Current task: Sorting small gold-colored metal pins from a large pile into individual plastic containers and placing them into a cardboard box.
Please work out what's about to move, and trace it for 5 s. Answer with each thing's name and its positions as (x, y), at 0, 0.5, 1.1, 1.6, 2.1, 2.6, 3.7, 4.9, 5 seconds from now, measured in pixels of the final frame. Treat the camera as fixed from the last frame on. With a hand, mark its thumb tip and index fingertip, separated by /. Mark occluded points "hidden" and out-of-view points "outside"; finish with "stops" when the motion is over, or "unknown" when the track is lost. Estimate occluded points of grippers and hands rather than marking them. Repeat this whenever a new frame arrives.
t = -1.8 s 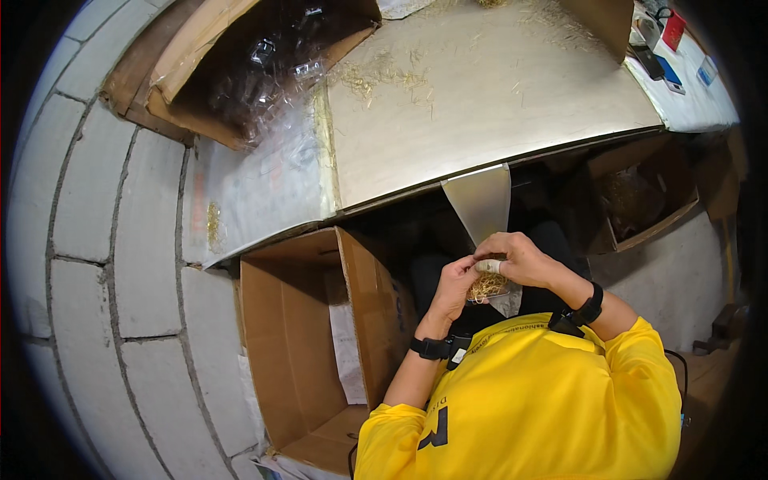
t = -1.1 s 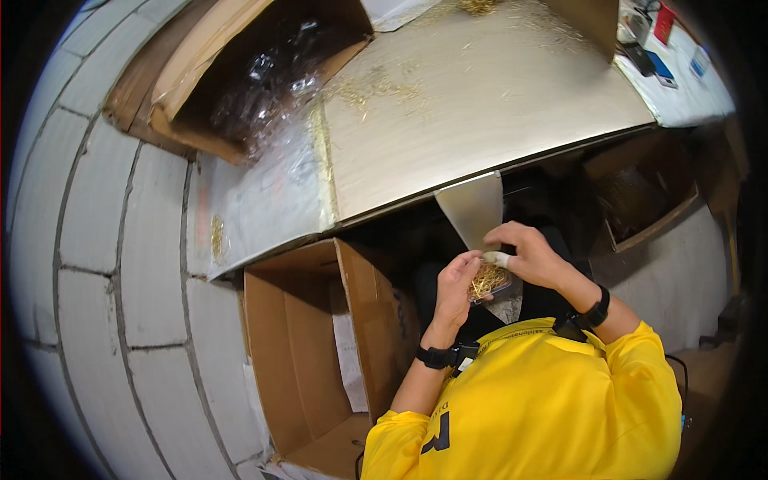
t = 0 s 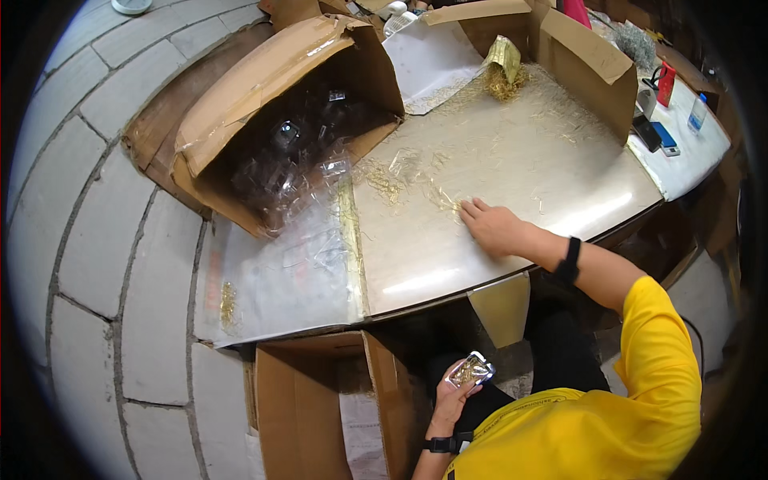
small clear plastic container: (470, 372) (484, 366) (505, 351) (506, 369) (505, 388) (516, 388) (511, 389) (513, 409) (514, 411)
left hand: (474, 382)/(466, 361) (479, 366)/(480, 352) (487, 334)/(502, 334) (490, 353)/(507, 354) (489, 367)/(508, 363) (502, 366)/(518, 361) (493, 375)/(505, 364) (496, 394)/(510, 381) (492, 395)/(509, 382)
right hand: (482, 231)/(465, 211) (483, 246)/(476, 216) (506, 304)/(495, 278) (556, 358)/(551, 345) (518, 380)/(509, 371) (528, 376)/(524, 367) (529, 397)/(526, 370) (527, 418)/(522, 397) (522, 425)/(521, 398)

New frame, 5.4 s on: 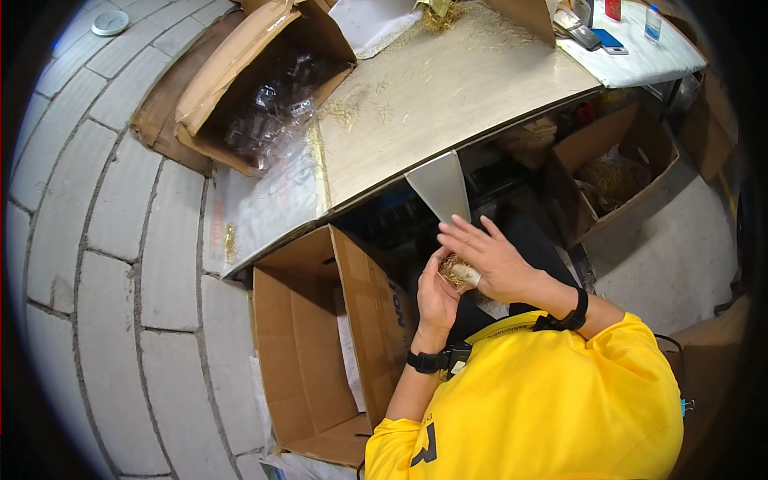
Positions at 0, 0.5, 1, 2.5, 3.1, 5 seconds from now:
small clear plastic container: (457, 272) (374, 232) (325, 312) hidden hidden hidden
small clear plastic container: hidden hidden hidden (307, 175) (410, 101) (470, 252)
left hand: (430, 258)/(451, 246) (342, 228)/(361, 223) (314, 321)/(318, 318) (311, 182)/(311, 174) (387, 119)/(381, 112) (447, 233)/(468, 234)
right hand: (464, 267)/(447, 237) (450, 222)/(430, 189) (455, 213)/(428, 186) (371, 124)/(359, 112) (422, 110)/(402, 85) (440, 183)/(425, 163)

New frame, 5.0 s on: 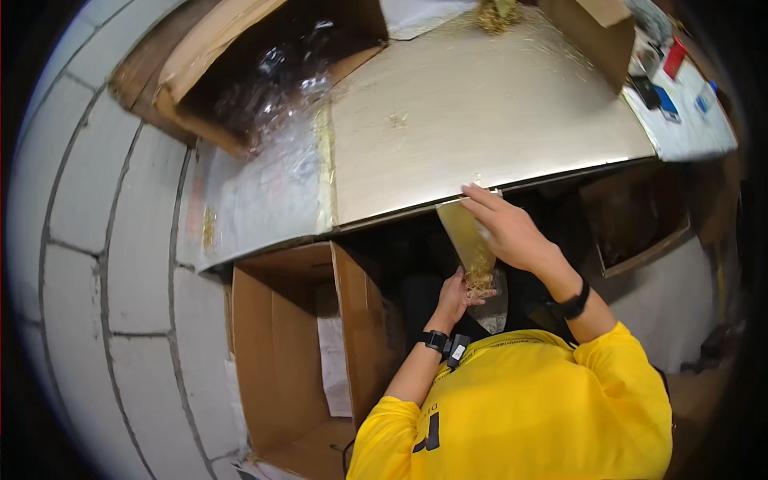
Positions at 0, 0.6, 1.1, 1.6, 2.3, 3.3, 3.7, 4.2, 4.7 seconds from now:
small clear plastic container: (480, 288) (470, 299) (463, 303) (461, 298) (480, 300) (481, 280) (487, 280) (487, 276) (464, 276)
left hand: (461, 264)/(481, 267) (457, 284)/(468, 285) (449, 284)/(462, 289) (455, 287)/(459, 285) (459, 279)/(477, 282) (462, 267)/(471, 261) (469, 267)/(475, 260) (477, 261)/(481, 254) (448, 261)/(456, 254)
right hand: (477, 223)/(465, 195) (525, 253)/(515, 236) (395, 131)/(411, 100) (432, 162)/(423, 149) (545, 268)/(535, 252) (520, 272)/(513, 248) (503, 261)/(498, 260) (501, 260)/(504, 254) (485, 261)/(465, 240)

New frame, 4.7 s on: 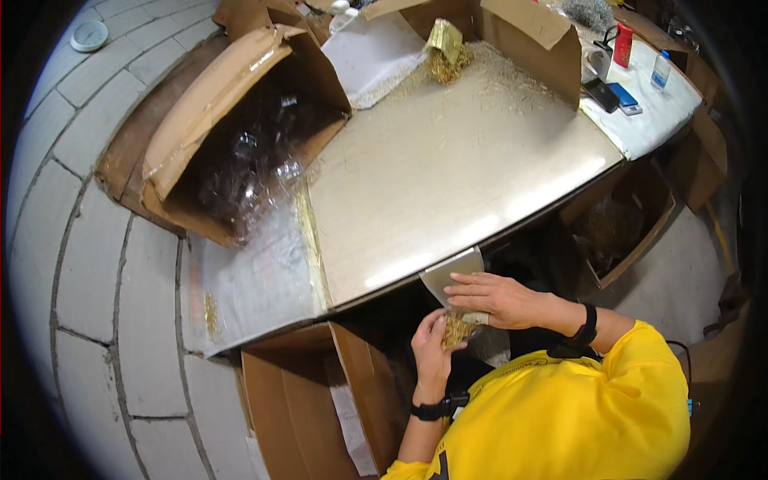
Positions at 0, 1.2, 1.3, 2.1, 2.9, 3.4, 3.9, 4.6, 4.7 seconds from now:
small clear plastic container: (457, 330) (478, 333) (477, 333) (480, 342) (486, 340) (476, 341) (468, 329) (342, 347) (321, 357)
left hand: (441, 319)/(447, 311) (455, 322)/(467, 319) (455, 321)/(467, 318) (460, 328)/(475, 325) (470, 329)/(478, 322) (456, 327)/(473, 318) (443, 319)/(457, 310) (324, 347)/(327, 336) (303, 359)/(308, 348)
right hand: (474, 313)/(451, 298) (422, 232)/(410, 211) (424, 233)/(413, 215) (516, 305)/(506, 296) (501, 335)/(490, 303) (495, 337)/(475, 322) (492, 334)/(475, 312) (498, 308)/(477, 293) (497, 292)/(471, 277)

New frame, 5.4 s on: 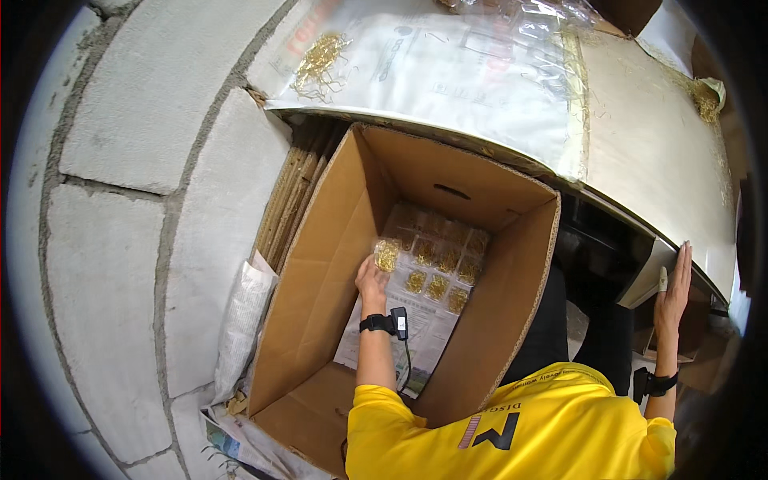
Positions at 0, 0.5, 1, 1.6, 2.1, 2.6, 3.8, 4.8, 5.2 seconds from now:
small clear plastic container: hidden hidden hidden (497, 100) (525, 97) (596, 191) (581, 310) stops
left hand: (374, 259)/(376, 254) (395, 275)/(394, 275) (444, 187)/(444, 182) (404, 168)/(401, 166) (531, 88)/(519, 90) (610, 178)/(601, 162) (587, 281)/(592, 291) (584, 286)/(582, 286) (589, 280)/(591, 285)
right hand: (668, 269)/(683, 244) (666, 269)/(686, 247) (673, 260)/(678, 238) (714, 177)/(715, 166) (665, 173)/(673, 152) (655, 185)/(662, 161) (630, 324)/(635, 299) (652, 198)/(651, 163) (663, 186)/(661, 164)

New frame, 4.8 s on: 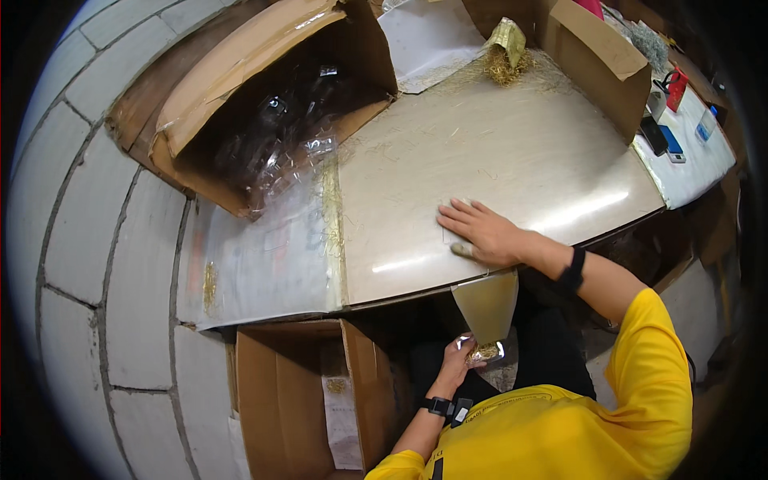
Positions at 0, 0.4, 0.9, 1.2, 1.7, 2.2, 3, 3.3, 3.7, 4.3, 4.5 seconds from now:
left hand: (472, 337)/(477, 335) (469, 332)/(482, 331) (470, 335)/(486, 337) (471, 348)/(489, 350) (471, 346)/(481, 341) (474, 340)/(485, 335) (468, 336)/(477, 328) (460, 339)/(473, 332) (465, 339)/(481, 333) (461, 343)/(472, 334) (461, 359)/(464, 331)
right hand: (454, 246)/(441, 215) (462, 224)/(457, 202) (539, 323)/(525, 311) (518, 364)/(508, 348) (507, 374)/(491, 357) (516, 372)/(493, 350) (494, 372)/(481, 346) (491, 372)/(481, 349) (499, 359)/(494, 332) (496, 376)/(486, 348) (517, 358)/(510, 337)

